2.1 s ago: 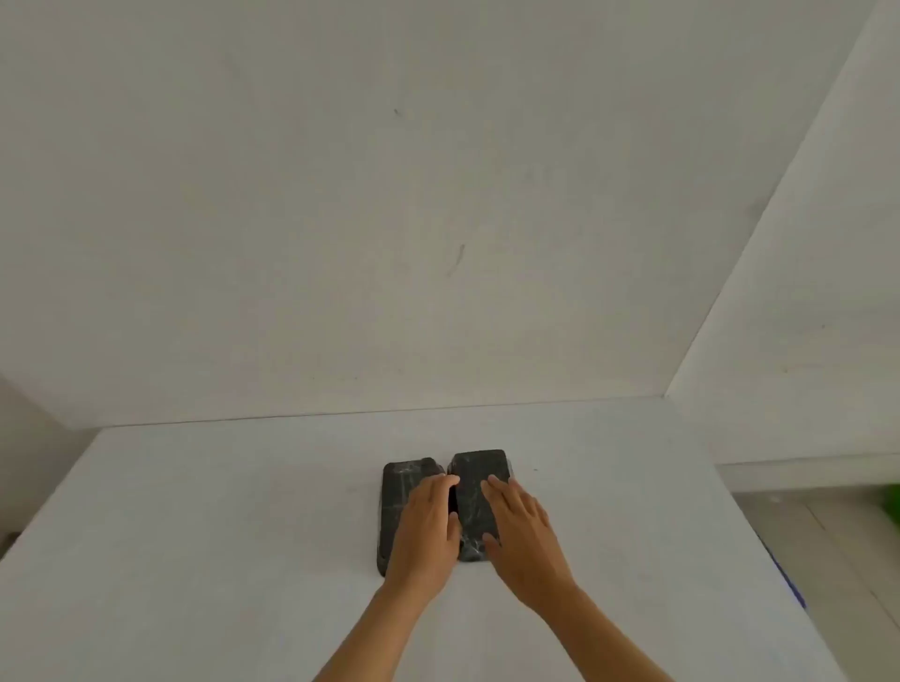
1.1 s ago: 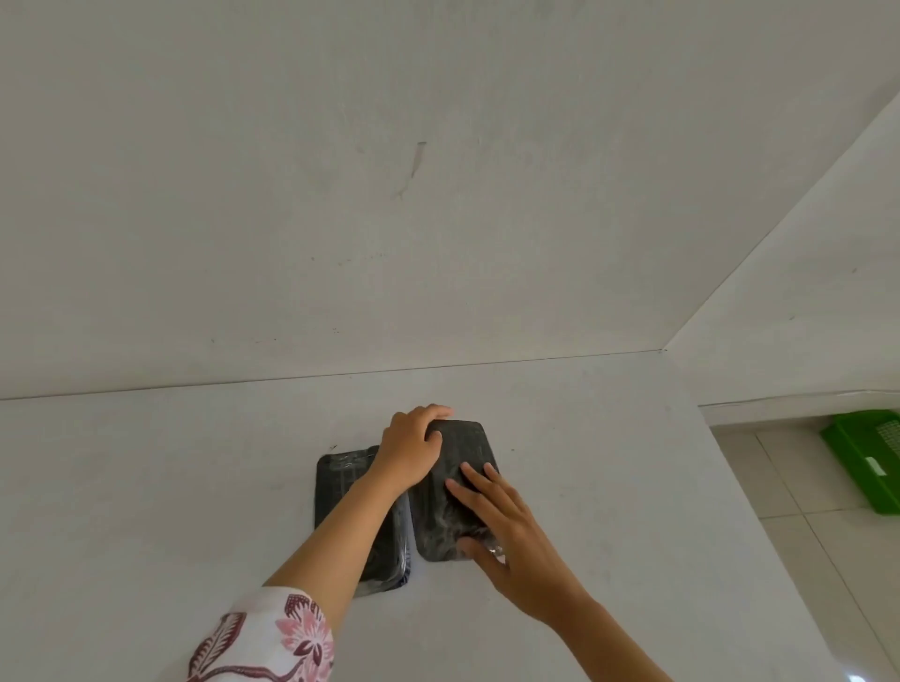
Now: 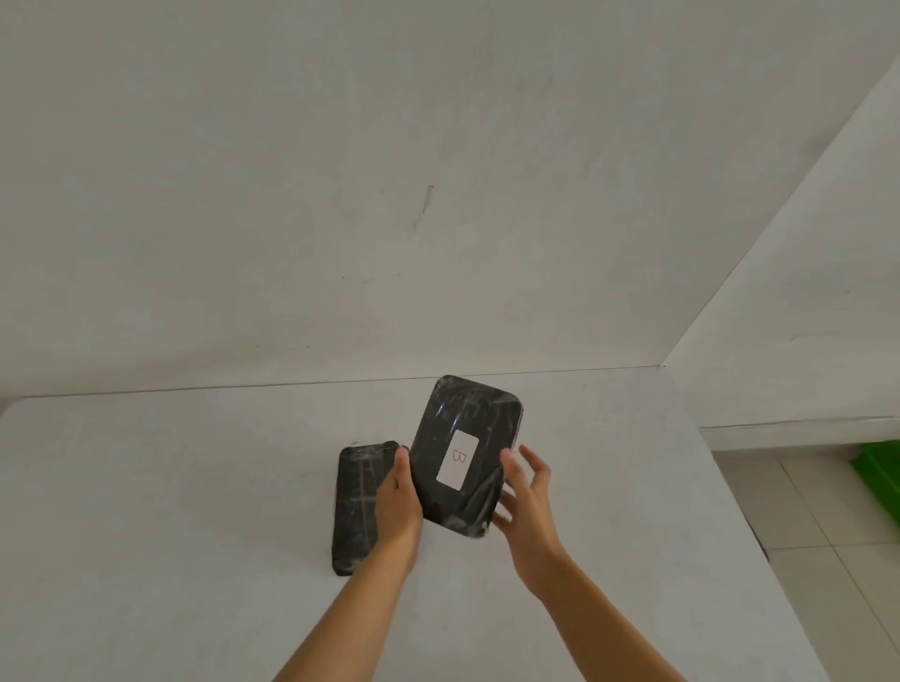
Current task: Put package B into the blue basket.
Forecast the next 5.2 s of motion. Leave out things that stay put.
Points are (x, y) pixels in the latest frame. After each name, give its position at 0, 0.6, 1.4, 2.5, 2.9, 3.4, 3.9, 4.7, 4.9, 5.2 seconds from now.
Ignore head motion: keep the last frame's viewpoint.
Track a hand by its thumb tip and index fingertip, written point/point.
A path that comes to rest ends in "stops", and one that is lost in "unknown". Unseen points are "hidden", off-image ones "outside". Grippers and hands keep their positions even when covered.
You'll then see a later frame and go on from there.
black wrapped package labeled B: (465, 454) (491, 489) (689, 541) outside (780, 521) (713, 503) (681, 482) stops
left hand: (402, 448)/(428, 459) (418, 439)/(445, 457) (569, 530)/(574, 517) (853, 513)/(856, 510) (706, 518)/(699, 507) (666, 519)/(655, 498) (659, 516)/(653, 491) (658, 515)/(653, 491) (663, 512)/(656, 491) (704, 505)/(697, 487)
right hand: (503, 453)/(514, 445) (524, 480)/(523, 467) (762, 566)/(753, 540) outside (808, 531)/(807, 530) (734, 508)/(738, 507) (705, 488)/(704, 485) (681, 504)/(692, 484) (693, 504)/(706, 482) (752, 510)/(751, 494)

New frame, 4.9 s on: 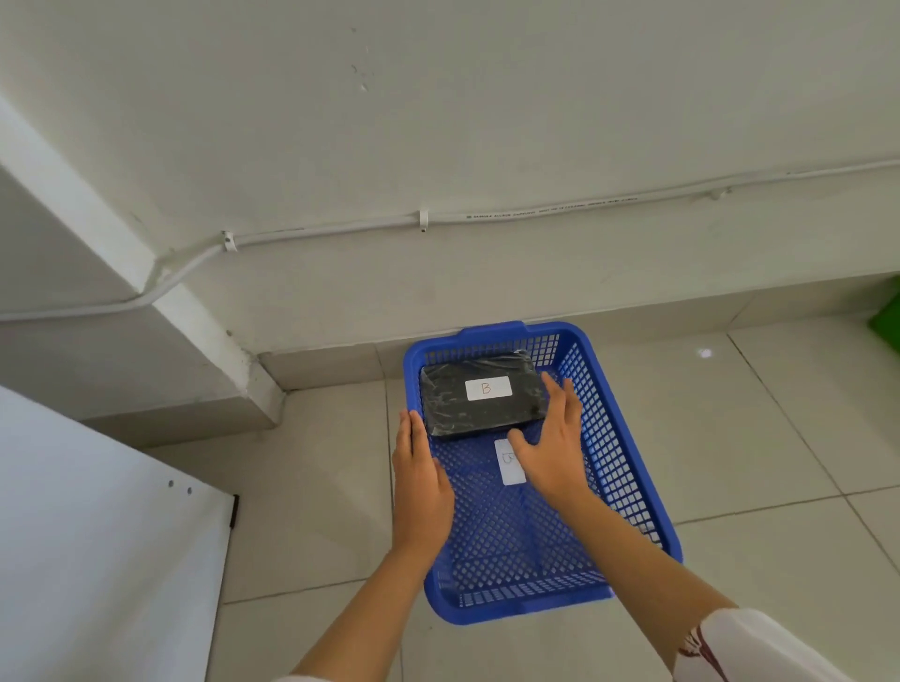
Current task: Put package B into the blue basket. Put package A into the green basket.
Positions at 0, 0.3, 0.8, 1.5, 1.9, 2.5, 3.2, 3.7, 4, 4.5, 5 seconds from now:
left hand: (428, 457)/(410, 406) (438, 416)/(429, 361) unknown
right hand: (511, 430)/(545, 376) (596, 412)/(603, 367) unknown

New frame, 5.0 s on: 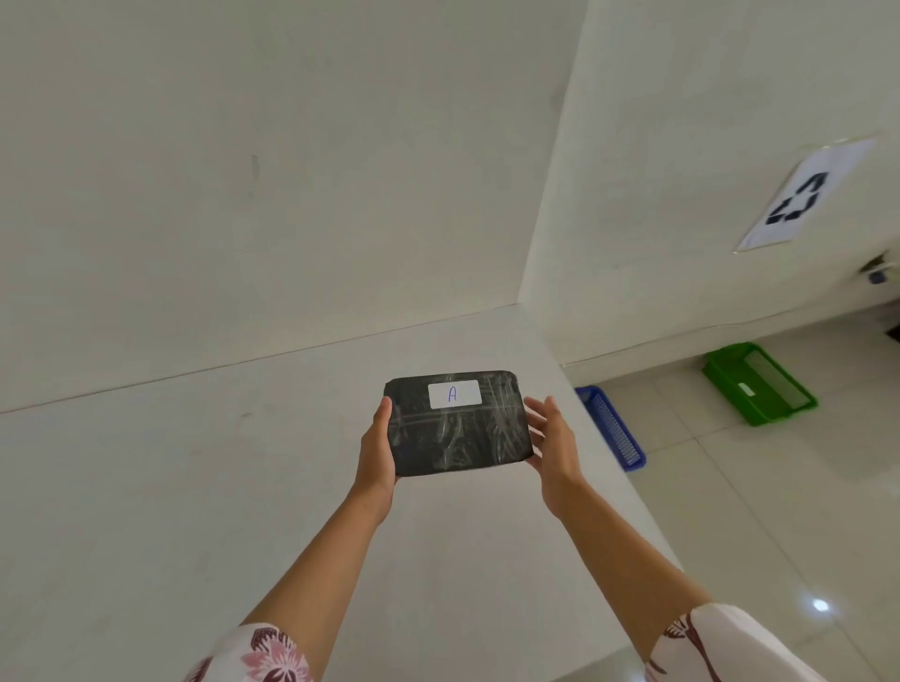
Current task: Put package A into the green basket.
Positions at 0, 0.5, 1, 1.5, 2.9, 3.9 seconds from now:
black wrapped package labeled A: (457, 422) (752, 447) (858, 361) outside (755, 365) (736, 366)
left hand: (390, 400)/(421, 403) (694, 422)/(715, 426) (824, 332)/(824, 349) outside (741, 362)/(745, 373) (743, 376)/(733, 362)
right hand: (549, 400)/(519, 401) (827, 439)/(818, 434) outside outside (782, 368)/(776, 367) (750, 378)/(751, 363)

